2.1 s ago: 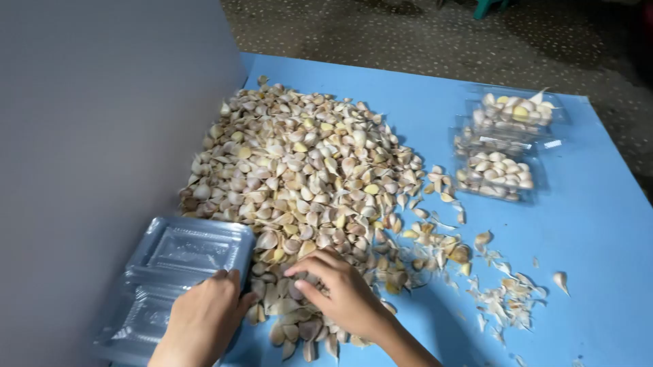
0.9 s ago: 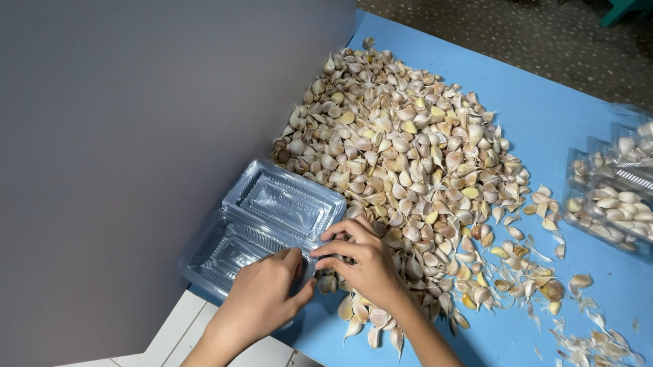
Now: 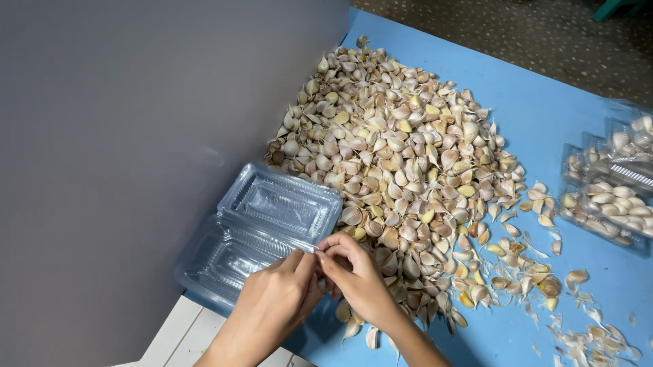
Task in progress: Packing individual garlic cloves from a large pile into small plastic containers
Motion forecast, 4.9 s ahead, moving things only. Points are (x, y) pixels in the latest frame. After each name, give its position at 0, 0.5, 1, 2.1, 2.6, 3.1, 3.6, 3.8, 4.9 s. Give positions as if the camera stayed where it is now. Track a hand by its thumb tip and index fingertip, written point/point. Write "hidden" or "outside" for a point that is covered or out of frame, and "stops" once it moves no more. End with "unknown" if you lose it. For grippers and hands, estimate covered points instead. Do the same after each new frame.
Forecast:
clear plastic clamshell container: (259, 238) (257, 238) (258, 238) (459, 262) (482, 274) (469, 274) (468, 281) stops
left hand: (321, 278)/(310, 275) (309, 284)/(292, 289) (320, 286)/(311, 272) (432, 246)/(416, 219) (467, 244)/(482, 241) (449, 245)/(459, 238) (448, 253)/(459, 235) (449, 252)/(461, 241) (447, 254)/(457, 242)
right hand: (320, 257)/(318, 253) (316, 257)/(317, 259) (318, 255)/(307, 256) (550, 261)/(525, 266) (568, 281)/(542, 283) (537, 277)/(516, 262) (538, 280)/(533, 254) (540, 282)/(523, 268) (538, 282)/(527, 280)

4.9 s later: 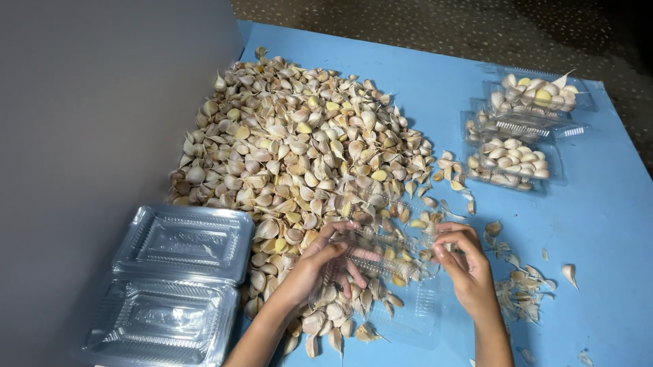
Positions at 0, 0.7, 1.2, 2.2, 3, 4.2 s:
left hand: (346, 246)/(358, 231) (359, 261)/(372, 247) (358, 256)/(370, 242) (351, 254)/(365, 235) (348, 249)/(361, 232) (362, 255)/(371, 238)
right hand: (439, 248)/(432, 248) (425, 257)/(412, 236) (434, 253)/(420, 240) (441, 251)/(425, 231) (463, 244)/(463, 232) (460, 242)/(467, 229)

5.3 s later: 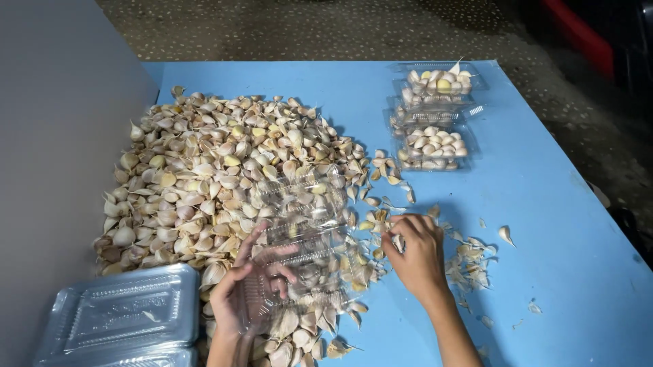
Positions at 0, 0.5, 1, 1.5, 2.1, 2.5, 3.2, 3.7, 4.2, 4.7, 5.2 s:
clear plastic clamshell container: (299, 250) (257, 234) (263, 239) (255, 231) (282, 243) (294, 245) (285, 257) (276, 252) (270, 248) stops
small white garlic clove: hidden hidden hidden (320, 214) (371, 179) (344, 222) (325, 244) (314, 243) (302, 241) stops
left hand: (252, 268)/(266, 223) (198, 243)/(217, 202) (214, 251)/(217, 206) (218, 260)/(214, 204) (247, 256)/(254, 209) (263, 259)/(286, 215) (249, 269)/(270, 220) (238, 267)/(256, 218) (224, 267)/(245, 219) (226, 266)/(248, 219) (230, 265)/(253, 219)
right hand: (386, 237)/(391, 240) (366, 223)/(363, 209) (333, 221)/(319, 209) (323, 221)/(320, 208) (369, 187)/(373, 179) (344, 229)/(346, 217) (326, 248)/(325, 240) (316, 252)/(319, 237) (367, 193)/(364, 194) (327, 195)/(319, 178) (322, 195)/(321, 186)

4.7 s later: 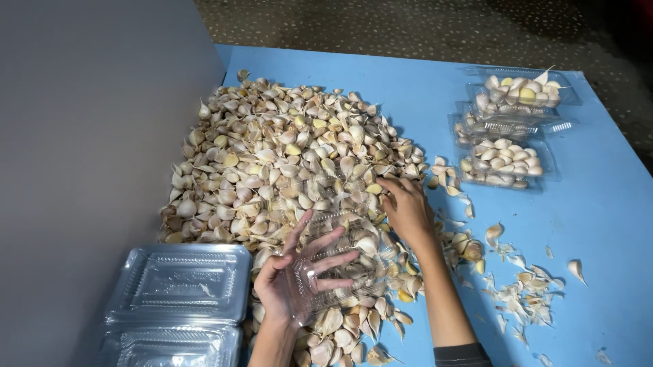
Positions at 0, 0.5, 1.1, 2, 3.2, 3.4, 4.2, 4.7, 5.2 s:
clear plastic clamshell container: (329, 247) (332, 248) (336, 248) (329, 247) (331, 246) (336, 247) (342, 248) stops
small white garlic clove: (366, 246) (371, 247) (373, 248) (360, 236) (365, 237) (371, 241) (383, 248) stops
yellow garlic clove: (374, 189) (376, 191) (410, 191) (368, 248) (370, 245) (376, 250) (387, 256) stops
left hand: (293, 258)/(314, 212) (297, 257)/(318, 213) (298, 257)/(321, 215) (296, 259)/(310, 212) (294, 258)/(311, 213) (302, 256)/(319, 213) (309, 257)/(329, 216) stops
right hand: (386, 198)/(380, 180) (380, 197)/(381, 188) (415, 200)/(413, 188) (377, 257)/(372, 245) (440, 201)/(433, 200) (432, 192)/(426, 187) (411, 172)/(416, 160) (415, 183)/(416, 178) (419, 193)/(416, 185)

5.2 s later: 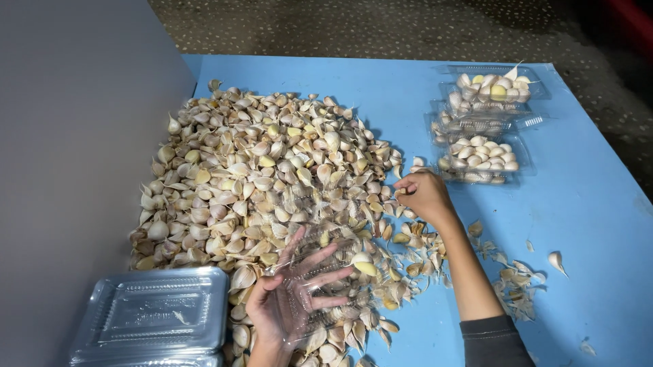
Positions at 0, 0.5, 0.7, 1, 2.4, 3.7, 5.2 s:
cream garlic clove: (402, 193) (405, 202) (397, 213) (378, 261) (367, 289) stops
right hand: (398, 197)/(394, 189) (409, 204)/(405, 195) (398, 215)/(393, 206) (384, 275)/(370, 251) (371, 293)/(365, 286) (408, 200)/(397, 196) (378, 205)/(377, 187)

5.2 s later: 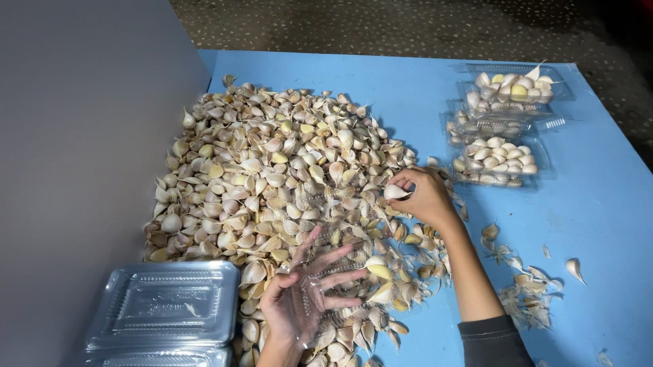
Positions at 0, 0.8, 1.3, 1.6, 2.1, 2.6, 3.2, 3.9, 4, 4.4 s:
large white pointed garlic clove: (396, 192) (398, 222) (352, 277) (343, 285) (351, 286) (359, 284) (365, 285) (363, 284) (358, 283) hidden
right hand: (391, 205)/(391, 186) (397, 229)/(387, 222) (343, 292)/(334, 284) (332, 306)/(326, 287) (353, 298)/(351, 278) (357, 281)/(356, 278) (373, 275)/(368, 272) (371, 299)/(366, 278) (364, 297)/(361, 276) (353, 286)/(348, 271)

